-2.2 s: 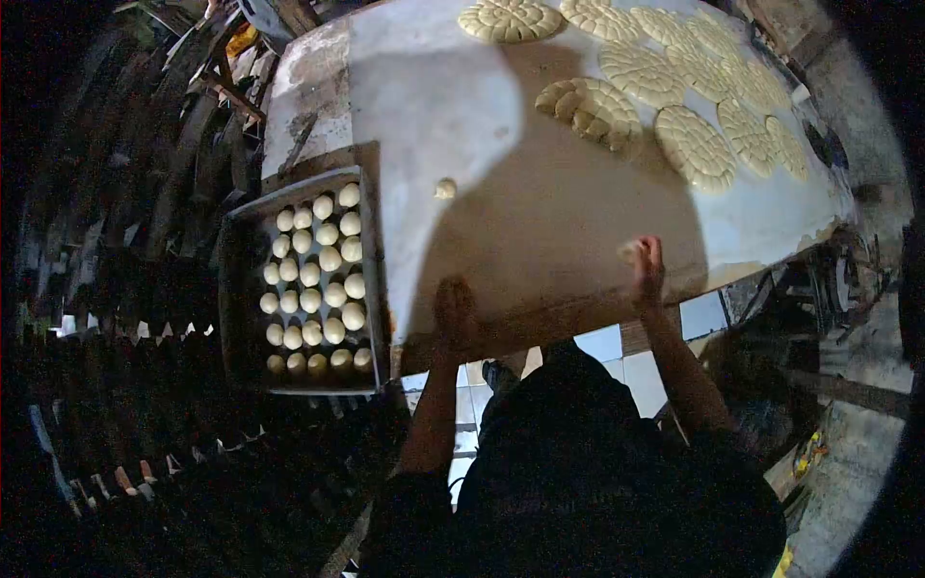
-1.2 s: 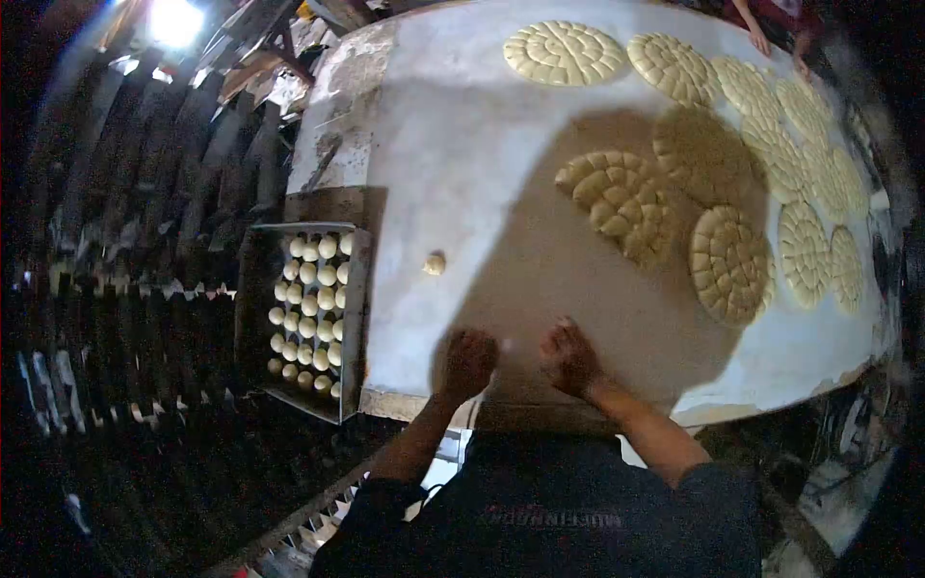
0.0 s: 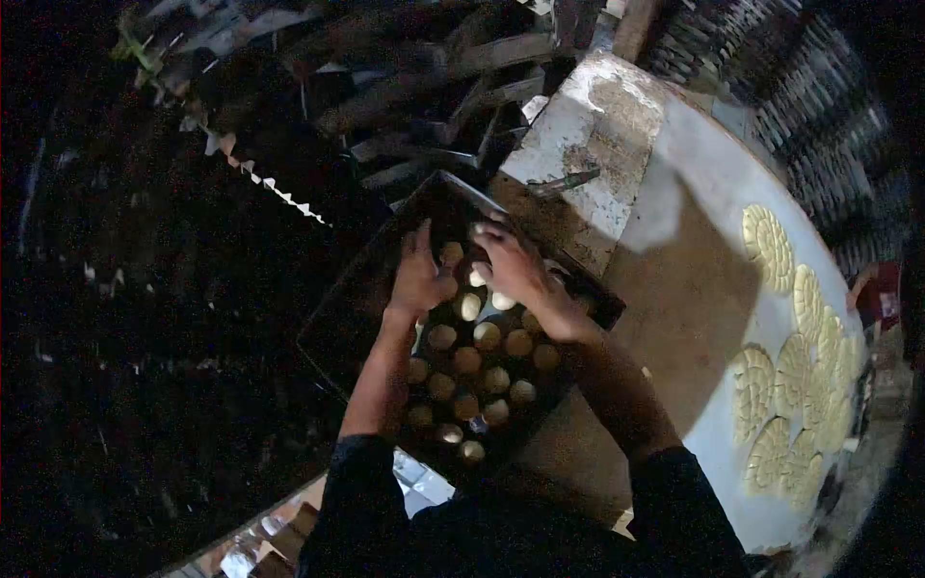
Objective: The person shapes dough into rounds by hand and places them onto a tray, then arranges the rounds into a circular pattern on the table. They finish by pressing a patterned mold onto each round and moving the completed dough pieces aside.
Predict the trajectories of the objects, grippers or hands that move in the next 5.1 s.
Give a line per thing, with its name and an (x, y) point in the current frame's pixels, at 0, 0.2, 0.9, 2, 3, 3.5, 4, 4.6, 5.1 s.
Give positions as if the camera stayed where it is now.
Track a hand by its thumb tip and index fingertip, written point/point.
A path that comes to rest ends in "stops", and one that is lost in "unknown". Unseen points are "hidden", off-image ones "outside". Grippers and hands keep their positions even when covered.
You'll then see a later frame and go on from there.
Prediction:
dough ball: (425, 254) (448, 254) stops
dough ball: (478, 275) (474, 232) stops
dough ball: hidden hidden (719, 341) (621, 433) (634, 418) (427, 395) (335, 339) stops
dough ball: hidden hidden hidden (682, 483) (709, 433) (691, 447) (361, 346) hidden hidden
dough ball: hidden hidden hidden hidden hidden hidden hidden (749, 378) (721, 398)
left hand: (451, 259)/(434, 224) (541, 287)/(533, 246) (729, 343)/(720, 327) (637, 449)/(635, 429) (649, 429)/(651, 418) (448, 415)/(447, 397) (311, 352)/(301, 331) (744, 374)/(739, 353) (715, 387)/(707, 368)
right hand: (480, 257)/(481, 237) (616, 339)/(623, 330) (730, 482)/(727, 484) (697, 480)/(703, 478) (714, 426)/(715, 426) (681, 432)/(676, 434) (382, 390)/(379, 377) (710, 486)/(711, 489) (720, 484)/(717, 489)

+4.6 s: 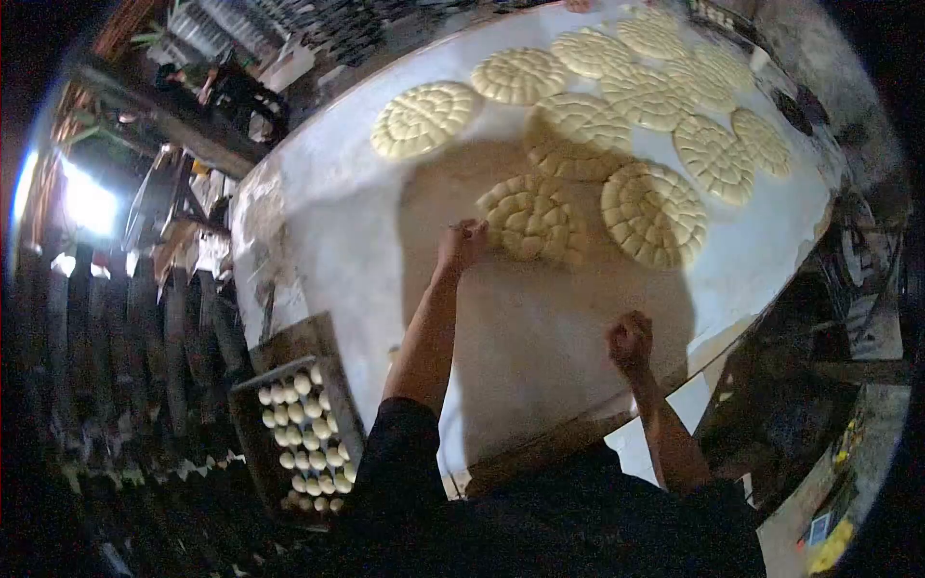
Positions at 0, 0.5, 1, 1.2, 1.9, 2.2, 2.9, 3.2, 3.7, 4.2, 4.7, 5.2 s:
dough ball: (481, 236) (473, 283) (446, 430) (433, 450) (422, 431) (458, 421) (394, 468) (273, 484) stops
dough ball: hidden hidden (494, 404) (561, 381) (569, 350) (538, 371) (556, 338) (291, 457) (286, 479) stops
dough ball: hidden hidden hidden hidden hidden hidden hidden hidden hidden (516, 245) (445, 343) (405, 441)
dough ball: hidden hidden hidden hidden hidden hidden hidden hidden hidden hidden (463, 332) (525, 397)
left hand: (489, 231)/(472, 223) (478, 277)/(453, 276) (447, 430)/(444, 421) (443, 449)/(432, 441) (442, 421)/(439, 418) (466, 406)/(459, 403) (395, 476)/(383, 459) (285, 484)/(273, 475) (282, 467)/(261, 453) (529, 250)/(510, 248) (460, 337)/(447, 334) (420, 444)/(408, 434)
right hand: (604, 331)/(612, 330) (610, 320)/(618, 323) (486, 417)/(491, 404) (550, 399)/(554, 389) (548, 356)/(548, 346) (518, 368)/(518, 357) (524, 341)/(526, 339) (269, 482)/(267, 468) (330, 420)/(326, 414) (585, 323)/(591, 322) (571, 328)/(574, 327) (525, 392)/(532, 383)

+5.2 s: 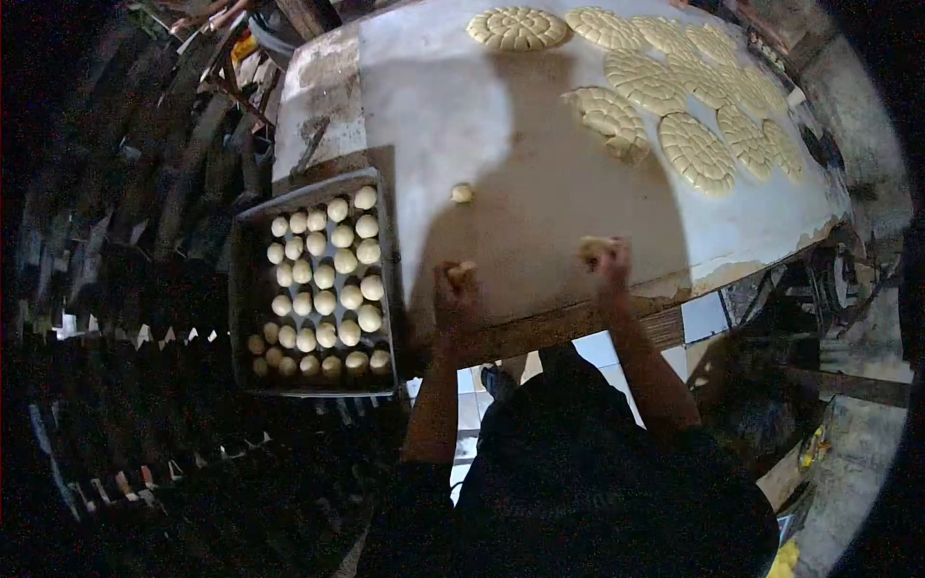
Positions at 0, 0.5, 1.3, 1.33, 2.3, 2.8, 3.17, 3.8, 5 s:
dough ball: (461, 272) (524, 226) (444, 255) (443, 250) (253, 322) stops
dough ball: (594, 250) (593, 231) (625, 206) (620, 200) (261, 304) hidden hidden hidden hidden
dough ball: hidden hidden hidden hidden hidden hidden (593, 122) (542, 222) (500, 209)
dough ball: hidden hidden hidden hidden hidden hidden hidden (565, 219) (595, 202)
left hand: (480, 276)/(466, 265) (545, 227)/(524, 218) (462, 245)/(455, 242) (458, 235)/(453, 234) (262, 338)/(242, 331) (504, 182)/(495, 167) (611, 115)/(584, 123) (534, 216)/(533, 217) (506, 211)/(496, 207)
right hand: (598, 242)/(602, 238) (588, 224)/(595, 205) (613, 192)/(614, 186) (606, 182)/(608, 178) (252, 312)/(240, 301) (547, 190)/(554, 190) (645, 207)/(648, 204) (574, 222)/(577, 225) (590, 198)/(593, 190)

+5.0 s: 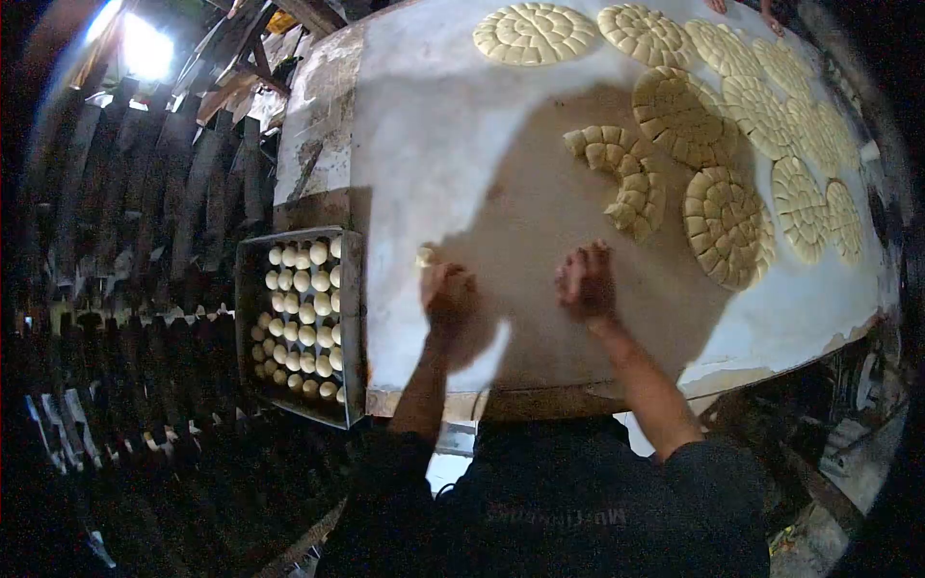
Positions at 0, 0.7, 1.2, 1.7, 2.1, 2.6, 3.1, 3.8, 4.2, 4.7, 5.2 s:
dough ball: (451, 289) (448, 349) (256, 302) hidden hidden hidden (255, 303) stops
dough ball: (575, 280) (579, 312) (268, 297) hidden hidden hidden (265, 298) stops
dough ball: hidden hidden hidden hidden hidden (564, 178) (477, 343) (483, 318) (447, 311) (432, 301) (257, 293)
dough ball: hidden hidden hidden hidden hidden hidden (505, 348) (569, 309) (592, 288) (581, 262) (486, 273)
left hand: (465, 283)/(457, 277) (457, 355)/(457, 339) (262, 305)/(250, 294) (263, 303)/(253, 292) (588, 187)/(577, 178) (572, 187)/(552, 174) (474, 341)/(480, 333) (506, 318)/(490, 310) (465, 317)/(463, 305) (450, 304)/(450, 294) (268, 305)/(259, 291)
right hand: (566, 279)/(575, 267) (555, 298)/(561, 295) (239, 319)/(232, 302) (185, 433)/(173, 412) (789, 496)/outside (772, 490)/(734, 467) (502, 353)/(514, 342) (563, 312)/(575, 303) (582, 288)/(590, 276) (569, 252)/(579, 254) (468, 265)/(478, 265)

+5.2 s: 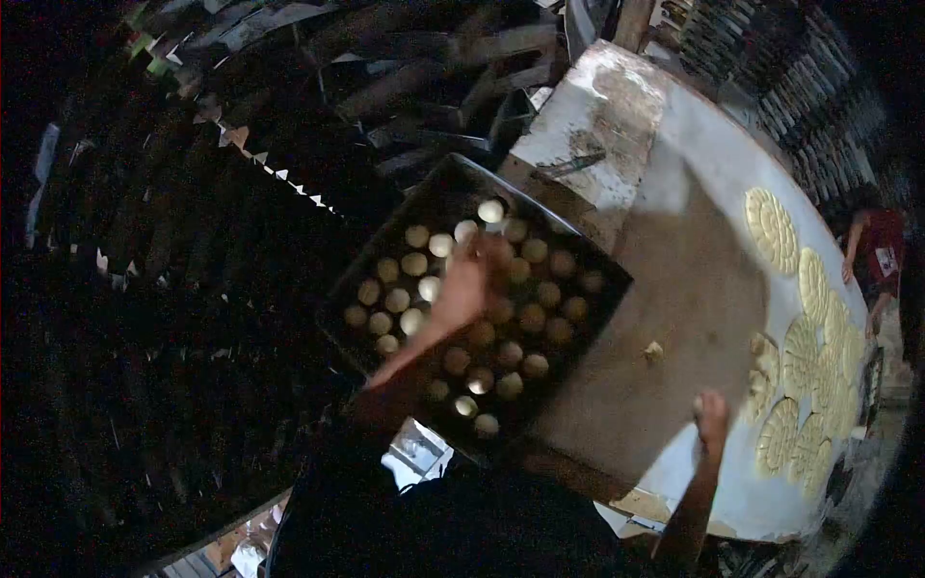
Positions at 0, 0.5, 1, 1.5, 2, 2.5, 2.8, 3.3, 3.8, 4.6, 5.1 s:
dough ball: (488, 254) (437, 219) stops
dough ball: (705, 409) (488, 245) hidden hidden hidden hidden hidden hidden hidden (463, 212) (463, 212)
dough ball: hidden hidden hidden (735, 379) (638, 416) (645, 427) (650, 434) (594, 409) (585, 395) (587, 431) (461, 186)
dough ball: hidden hidden hidden hidden (648, 423) (671, 445) (682, 457) (699, 473) (723, 442) (700, 462) (649, 403)
left hand: (498, 282)/(496, 255) (429, 247)/(421, 214) (730, 401)/(734, 382) (745, 385)/(736, 373) (647, 430)/(652, 407) (640, 466)/(640, 454) (659, 448)/(658, 433) (618, 415)/(617, 393) (607, 398)/(603, 388) (604, 427)/(609, 419) (474, 193)/(467, 179)
right hand: (701, 396)/(695, 395) (489, 244)/(492, 225) (704, 442)/(704, 446) (721, 437)/(744, 426) (643, 416)/(652, 409) (642, 453)/(646, 436) (627, 461)/(622, 442) (694, 480)/(697, 471) (717, 440)/(720, 433) (701, 450)/(701, 446) (656, 395)/(650, 392)

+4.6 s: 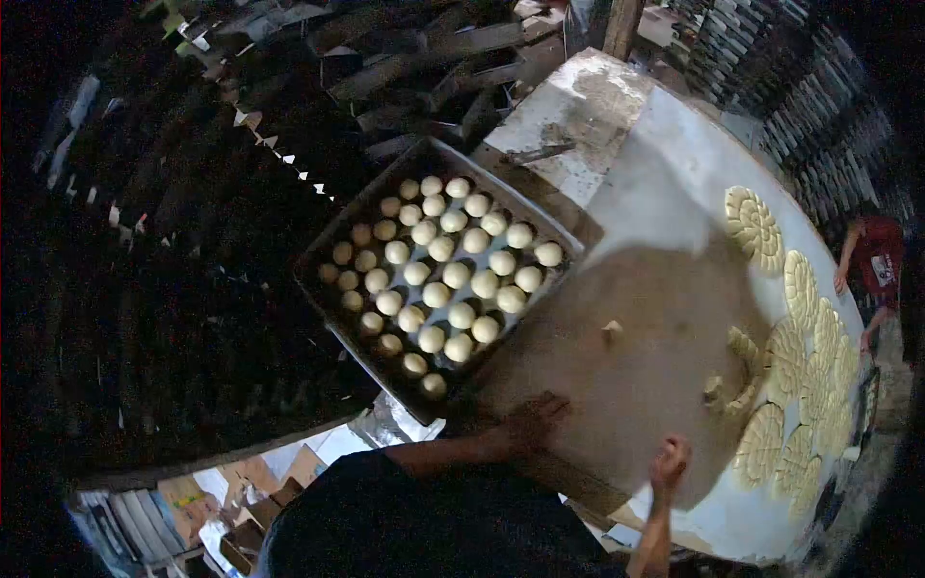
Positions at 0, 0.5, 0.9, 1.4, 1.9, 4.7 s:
dough ball: (543, 412) (436, 166) stops
dough ball: (666, 458) (605, 377) (472, 295) (499, 286) (487, 287) (487, 287)
left hand: (560, 408)/(567, 401) (447, 172)/(443, 161) (303, 212)/(297, 197) (132, 468)/(102, 441) unknown
right hand: (668, 447)/(670, 444) (607, 366)/(603, 366) (467, 294)/(478, 275) (490, 284)/(503, 256) unknown

